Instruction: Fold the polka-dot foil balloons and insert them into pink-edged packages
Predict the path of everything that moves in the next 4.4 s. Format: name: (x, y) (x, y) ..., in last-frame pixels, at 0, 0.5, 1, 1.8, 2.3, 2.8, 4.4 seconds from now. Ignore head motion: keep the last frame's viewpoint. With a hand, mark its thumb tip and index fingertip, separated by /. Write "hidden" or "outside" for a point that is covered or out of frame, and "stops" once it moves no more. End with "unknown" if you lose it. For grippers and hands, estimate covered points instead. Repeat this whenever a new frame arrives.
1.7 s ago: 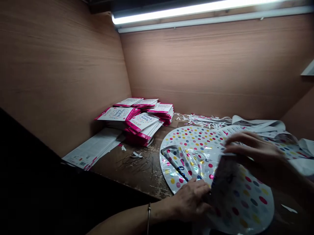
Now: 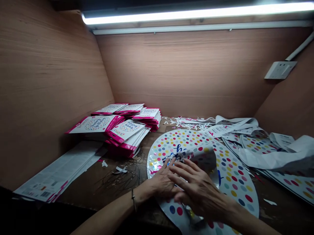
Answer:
polka-dot happy birthday foil balloon: (196, 171) (196, 174) (197, 177) (198, 182) (195, 169) (194, 158) (195, 161)
right hand: (174, 194)/(167, 176) (207, 146)/(202, 137) (209, 132)/(206, 132) (201, 153)/(196, 145) (208, 141)/(202, 136) (209, 198)/(200, 181) (202, 199)/(195, 188)

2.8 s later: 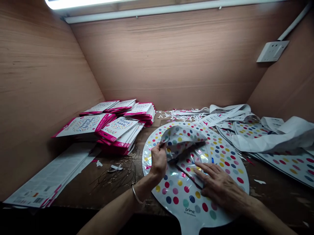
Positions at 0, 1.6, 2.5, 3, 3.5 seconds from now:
polka-dot happy birthday foil balloon: (186, 149) (188, 152) (179, 156) (185, 165) (188, 161)
left hand: (167, 140)/(169, 142) (189, 182)/(193, 166) (150, 118)/(152, 120) (184, 176)/(190, 170) (195, 194)/(197, 182)
right hand: (202, 185)/(193, 170) (195, 187)/(188, 178) (179, 168)/(172, 152) unknown

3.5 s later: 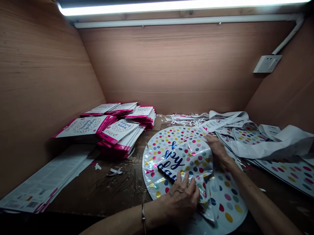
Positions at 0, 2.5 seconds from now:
polka-dot happy birthday foil balloon: (189, 166) (178, 163)
left hand: (197, 201)/(198, 189) (162, 161)/(163, 163)
right hand: (205, 140)/(204, 136) (197, 157)/(200, 165)

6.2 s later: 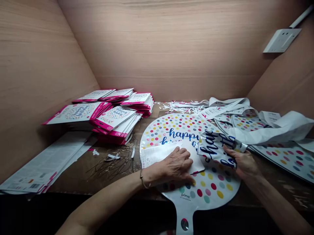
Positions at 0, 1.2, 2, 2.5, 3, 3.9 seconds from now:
polka-dot happy birthday foil balloon: (218, 148) (206, 153) (200, 158) (195, 156) (182, 156) hidden
pink-edged balloon package: (169, 159) (162, 158) (164, 157) (164, 155) (168, 151) (166, 157)
left hand: (195, 184)/(187, 167) (202, 184)/(191, 169) (200, 186)/(192, 176) (200, 187)/(194, 179) (168, 155)/(170, 148) (157, 153)/(158, 141)
right hand: (223, 146)/(226, 145) (209, 149)/(208, 147) (202, 153)/(204, 155) (192, 172)/(183, 166) (181, 156)/(177, 157) (175, 162)/(167, 160)

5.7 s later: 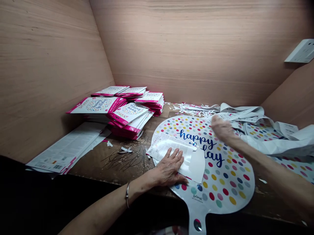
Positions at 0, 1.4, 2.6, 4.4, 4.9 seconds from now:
pink-edged balloon package: (176, 158) (172, 154) (168, 170) hidden (151, 97)
left hand: (188, 185)/(185, 160) (171, 175)/(169, 177) (166, 204)/(174, 194) unknown
right hand: (211, 126)/(207, 130) (185, 173)/(184, 173) (183, 195)/(175, 190) unknown

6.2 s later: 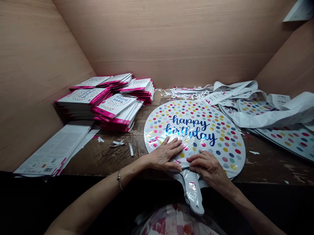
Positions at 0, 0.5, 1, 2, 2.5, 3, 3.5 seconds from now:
polka-dot happy birthday foil balloon: (194, 136) (193, 127) (193, 126) (210, 60) (202, 121) (202, 143) (185, 137)
left hand: (181, 172)/(186, 148) (171, 135)/(171, 141) (158, 121)/(155, 127) (158, 40)/(156, 46) (154, 114)/(154, 116) (192, 164)/(193, 158) (182, 154)/(176, 161)
right hand: (190, 167)/(190, 169) (209, 152)/(201, 132) (229, 134)/(224, 139) (271, 44)/(262, 48) (245, 157)/(232, 150) unknown

